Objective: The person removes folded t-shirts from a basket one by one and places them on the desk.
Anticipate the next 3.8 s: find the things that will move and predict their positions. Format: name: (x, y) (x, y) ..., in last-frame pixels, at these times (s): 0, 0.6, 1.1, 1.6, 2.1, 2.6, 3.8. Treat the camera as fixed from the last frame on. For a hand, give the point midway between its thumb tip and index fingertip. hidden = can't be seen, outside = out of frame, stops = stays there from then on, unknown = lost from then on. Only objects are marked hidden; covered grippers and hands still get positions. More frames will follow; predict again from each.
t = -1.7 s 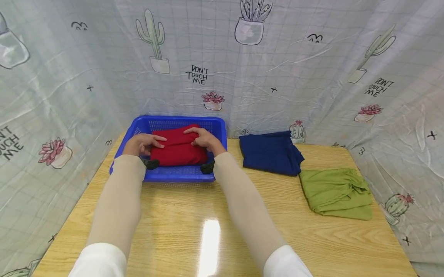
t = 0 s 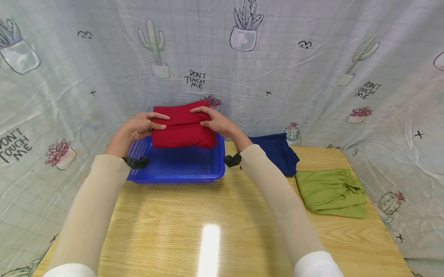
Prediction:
folded red t-shirt: (183, 126) (195, 129) (212, 137) (237, 153) (261, 165) (275, 173) (268, 192)
left hand: (168, 121) (176, 126) (192, 135) (216, 152) (240, 163) (254, 170) (248, 183)
right hand: (194, 117) (206, 121) (224, 130) (251, 147) (274, 158) (288, 165) (283, 185)

